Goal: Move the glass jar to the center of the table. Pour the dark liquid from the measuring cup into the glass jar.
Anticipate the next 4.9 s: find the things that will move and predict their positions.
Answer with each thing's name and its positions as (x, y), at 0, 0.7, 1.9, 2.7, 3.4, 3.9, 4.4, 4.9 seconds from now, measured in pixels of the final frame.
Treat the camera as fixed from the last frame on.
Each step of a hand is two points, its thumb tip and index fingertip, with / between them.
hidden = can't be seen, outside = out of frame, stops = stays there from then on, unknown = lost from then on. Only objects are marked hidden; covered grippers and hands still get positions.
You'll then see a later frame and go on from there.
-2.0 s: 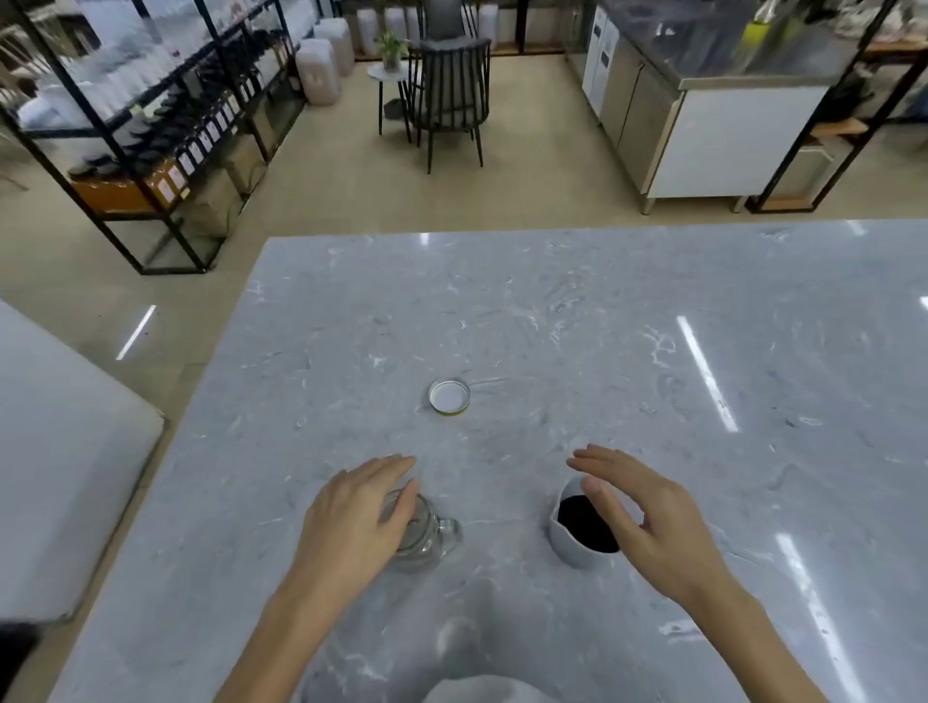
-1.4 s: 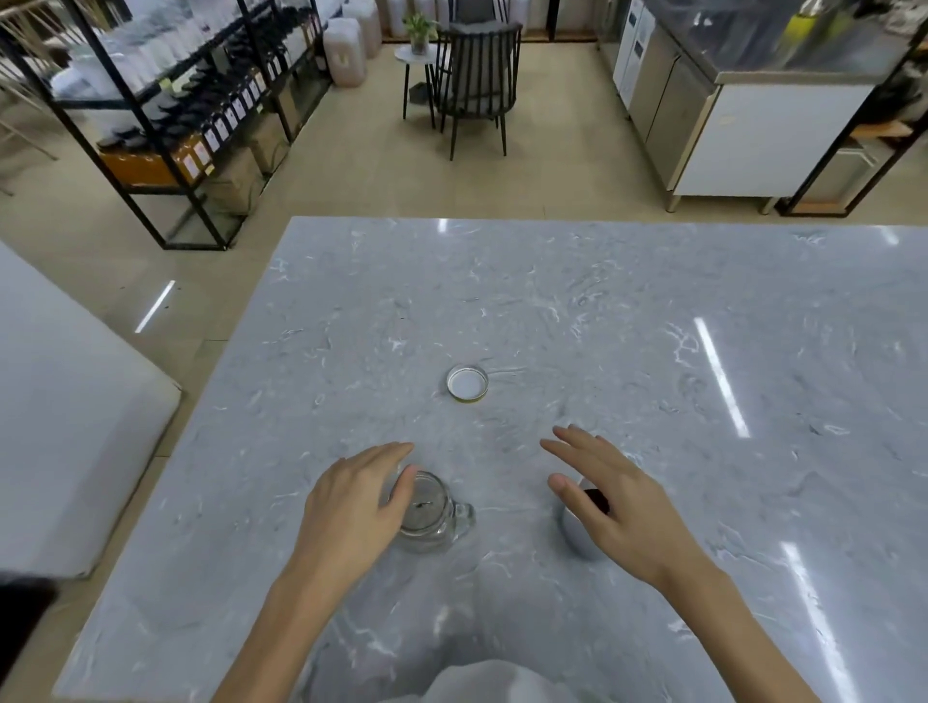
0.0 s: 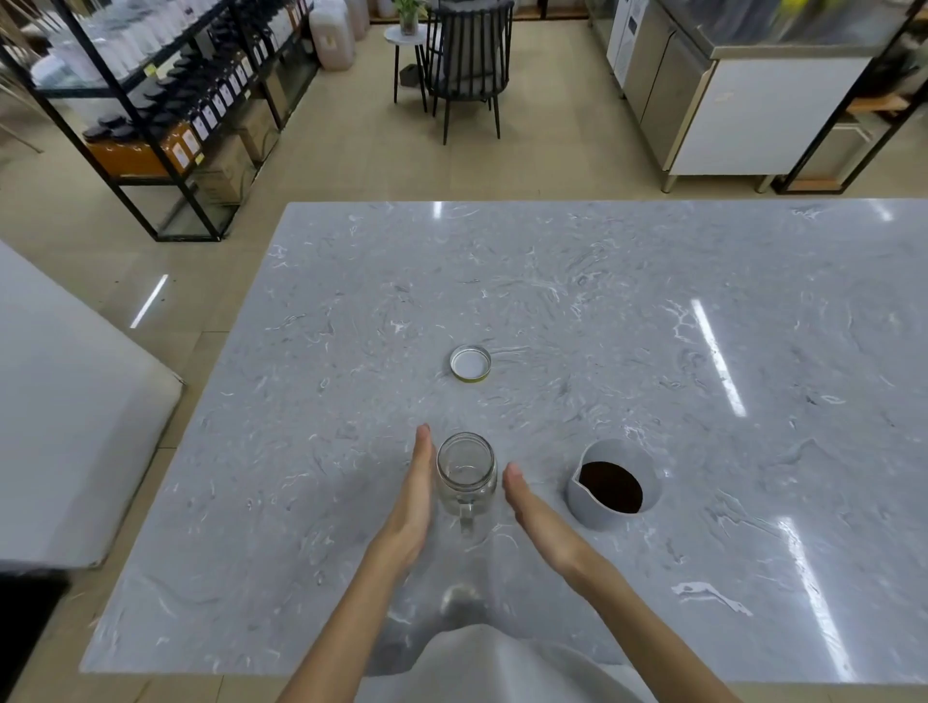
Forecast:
glass jar with handle: (467, 474) (484, 470) (498, 465) (523, 465) (524, 466) (525, 463) (525, 463) (531, 446)
left hand: (427, 424)/(446, 427) (488, 511)/(458, 438) (517, 504)/(480, 433) (541, 502)/(507, 430) (540, 503)/(508, 433) (535, 512)/(484, 442) (543, 509)/(478, 450) (563, 491)/(515, 419)
right hand: (508, 466)/(498, 466) (516, 456)/(496, 445) (595, 445)/(577, 414) (669, 490)/(668, 461) (623, 495)/(635, 437) (577, 519)/(632, 453) (578, 513)/(630, 444) (575, 506)/(627, 441)

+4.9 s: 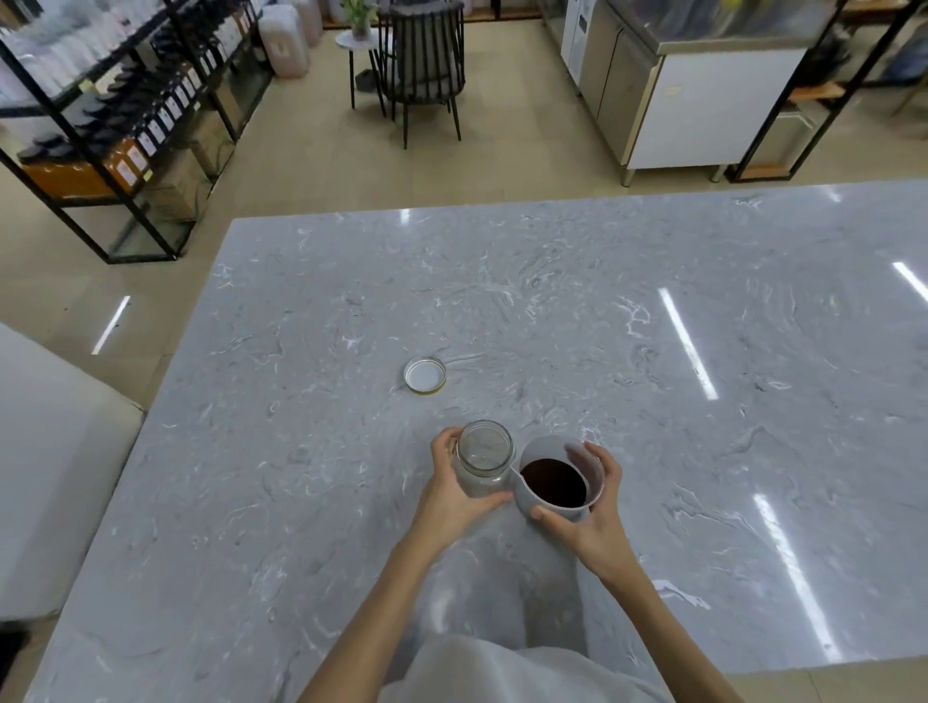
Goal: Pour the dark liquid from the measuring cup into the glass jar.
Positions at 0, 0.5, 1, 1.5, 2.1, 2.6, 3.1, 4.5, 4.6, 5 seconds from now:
glass jar with handle: (483, 458) (478, 467) (479, 474) (479, 476) (488, 478) (527, 462) (601, 345) (637, 214) (637, 214) (635, 202)
translucent plastic measuring cup: (558, 478) (595, 463) (599, 459) (595, 476) (599, 489) (637, 443) (695, 255) (758, 20) (754, 18) (738, 7)
left hand: (518, 500)/(467, 431) (516, 509)/(460, 437) (508, 515)/(463, 443) (510, 517)/(457, 443) (517, 512)/(466, 448) (546, 498)/(510, 432) (611, 378)/(572, 281) (679, 232)/(593, 120) (678, 230)/(593, 118) (674, 223)/(587, 118)
right hand: (530, 515)/(579, 444) (563, 498)/(611, 429) (571, 486)/(616, 418) (572, 502)/(620, 435) (577, 517)/(619, 457) (615, 474)/(648, 406) (684, 319)/(678, 202) (752, 133)/outside (750, 136)/outside (738, 132)/outside

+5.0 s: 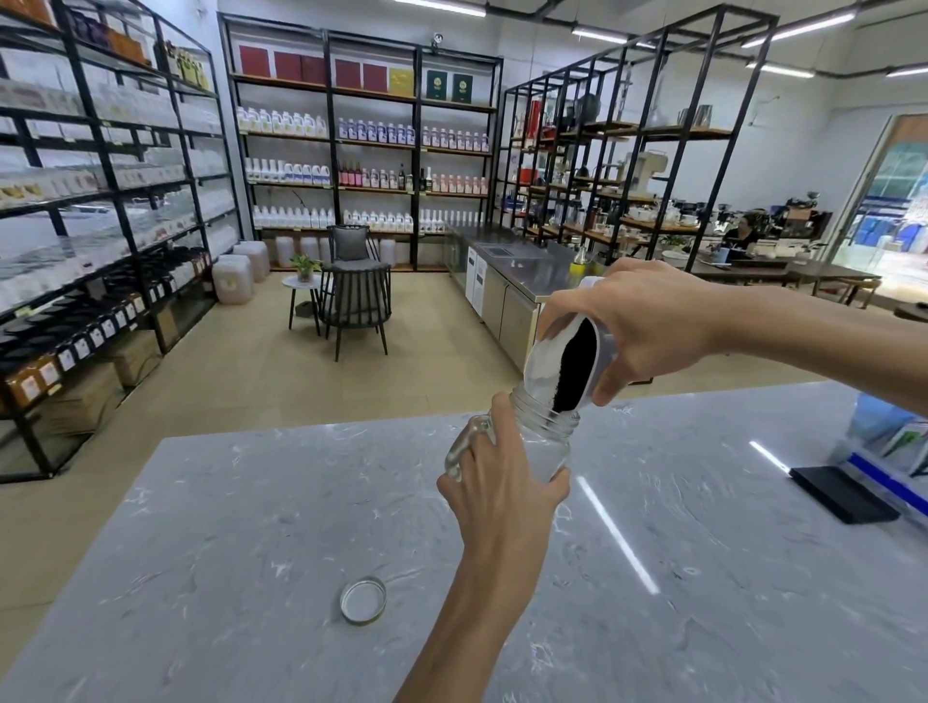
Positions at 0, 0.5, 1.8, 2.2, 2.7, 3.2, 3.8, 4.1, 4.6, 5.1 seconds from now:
glass jar with handle: (539, 442) (541, 437) (549, 441) (547, 436) (550, 435) (557, 439) (566, 437) (565, 430) (558, 426) (557, 424)
translucent plastic measuring cup: (571, 355) (573, 348) (573, 353) (570, 348) (574, 347) (582, 352) (592, 347) (591, 340) (580, 335) (573, 327)
left hand: (568, 455)/(500, 389) (570, 451)/(501, 382) (581, 457)/(510, 388) (576, 453)/(507, 384) (579, 452)/(509, 384) (586, 457)/(516, 386) (594, 454)/(526, 383) (594, 448)/(525, 375) (586, 441)/(517, 373) (584, 440)/(517, 379)
right hand: (589, 408)/(537, 336) (594, 401)/(535, 329) (601, 404)/(535, 334) (598, 398)/(533, 329) (601, 399)/(535, 328) (610, 405)/(542, 335) (623, 396)/(553, 330) (624, 391)/(555, 326) (609, 381)/(547, 318) (608, 367)/(538, 312)

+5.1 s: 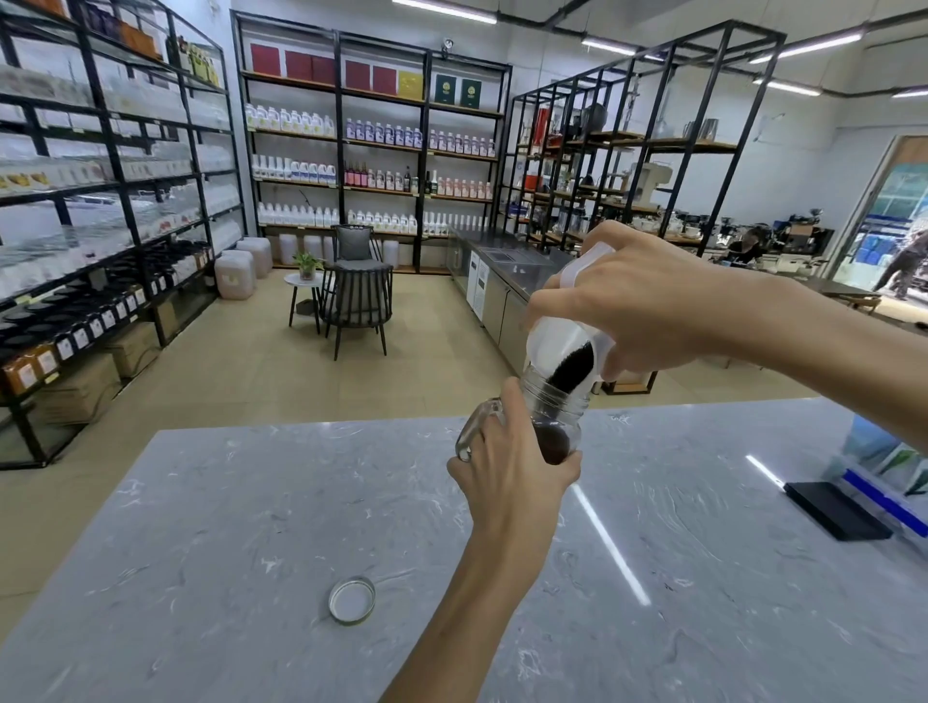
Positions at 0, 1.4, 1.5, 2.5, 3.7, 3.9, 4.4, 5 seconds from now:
glass jar with handle: (551, 429) (540, 408) (537, 401) (540, 419) (532, 439) (532, 443) (465, 473) outside
translucent plastic measuring cup: (570, 332) (585, 234) (594, 185) (598, 266) (582, 298) (573, 309) (578, 382) outside
left hand: (577, 446)/(513, 383) (598, 420)/(543, 347) (595, 416)/(542, 342) (593, 431)/(540, 362) (583, 454)/(528, 378) (577, 456)/(523, 378) (515, 501)/(454, 417) outside
right hand: (604, 373)/(535, 316) (616, 283)/(522, 261) (615, 263)/(520, 226) (635, 286)/(541, 296) (628, 322)/(533, 318) (616, 329)/(528, 326) (570, 426)/(578, 322) outside/(511, 675)

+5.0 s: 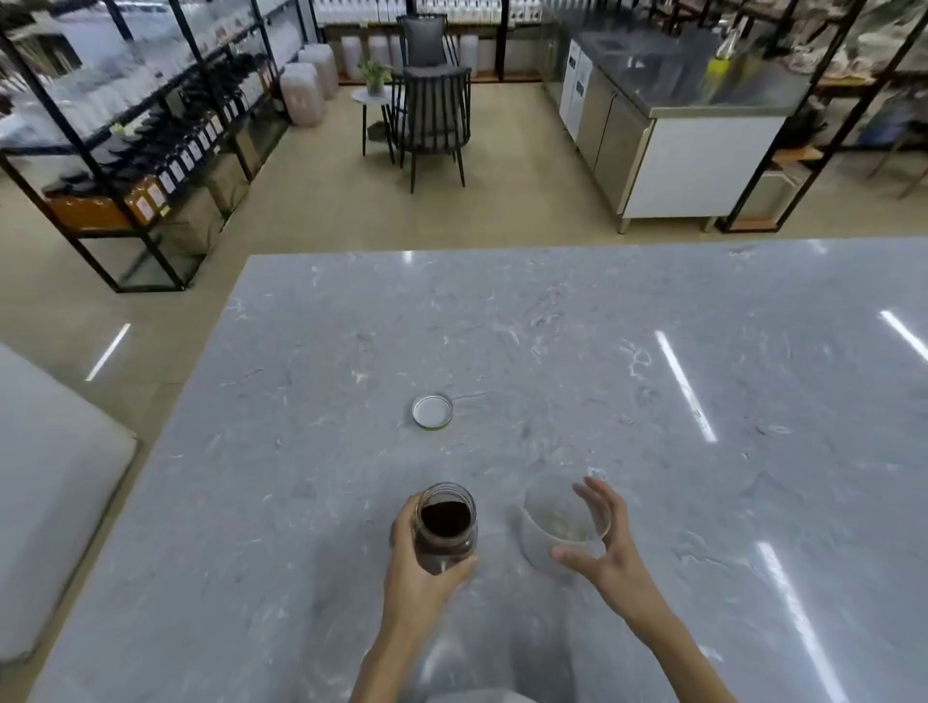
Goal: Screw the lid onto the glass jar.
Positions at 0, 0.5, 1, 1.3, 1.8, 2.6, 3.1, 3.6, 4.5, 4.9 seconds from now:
glass jar with handle: (445, 529) (452, 535) (447, 535) (446, 538) (446, 538) (448, 539) (450, 538) (436, 546) stops
gold metal jar lid: (432, 410) (432, 410) (432, 410) (432, 410) (432, 410) (426, 411) (480, 393) (455, 520) (447, 526) (446, 527)
left hand: (485, 566)/(433, 494) (488, 565)/(439, 501) (490, 566)/(421, 494) (472, 577)/(407, 505) (467, 588)/(414, 493) (462, 578)/(442, 497) (461, 581)/(441, 500) (466, 576)/(448, 499) stops
right hand: (553, 560)/(579, 487) (551, 581)/(573, 493) (553, 581)/(582, 490) (564, 592)/(595, 494) (547, 564)/(568, 476) (424, 436)/(412, 387) (487, 394)/(500, 393) (444, 562)/(460, 493) (444, 564)/(444, 490) (447, 561)/(438, 490)

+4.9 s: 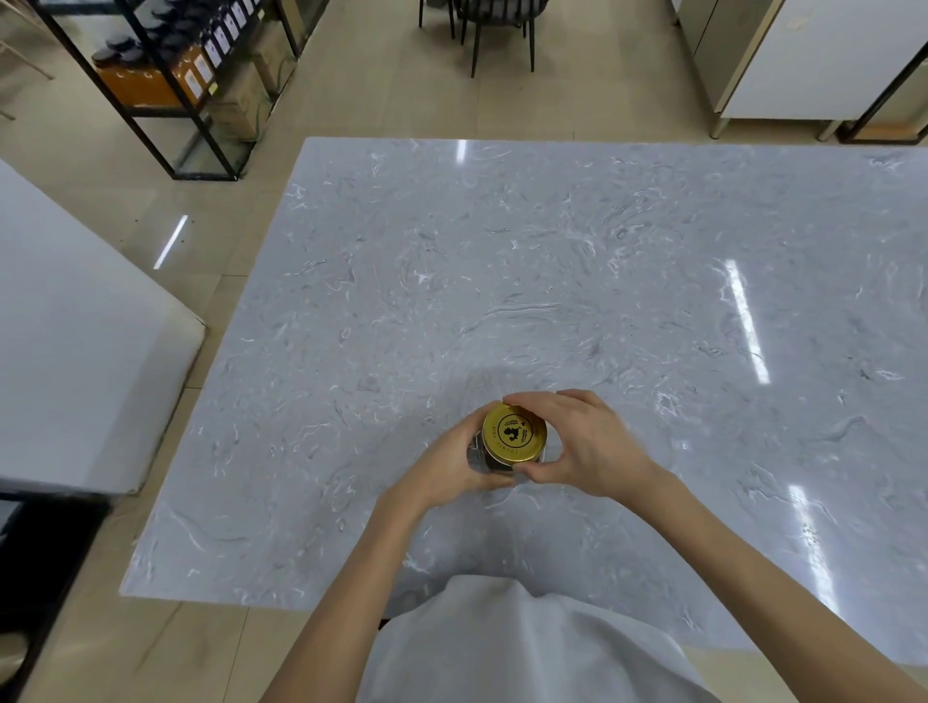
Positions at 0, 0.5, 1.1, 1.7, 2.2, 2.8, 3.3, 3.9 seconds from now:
glass jar with handle: (503, 454) (503, 454) (492, 452) (496, 455) (496, 454) (501, 455) (496, 455) (481, 457)
gold metal jar lid: (513, 432) (514, 435) (509, 435) (512, 437) (512, 436) (513, 437) (509, 438) (498, 450)
left hand: (528, 481)/(517, 406) (522, 484)/(517, 409) (527, 482)/(516, 407) (519, 483)/(507, 407) (518, 482)/(506, 409) (517, 483)/(506, 408) (521, 482)/(512, 409) (512, 482)/(514, 428)
right hand: (514, 464)/(508, 397) (513, 467)/(507, 397) (492, 465)/(500, 395) (498, 448)/(504, 387) (500, 443)/(497, 392) (512, 431)/(517, 394) (501, 442)/(498, 399) (479, 449)/(479, 436)

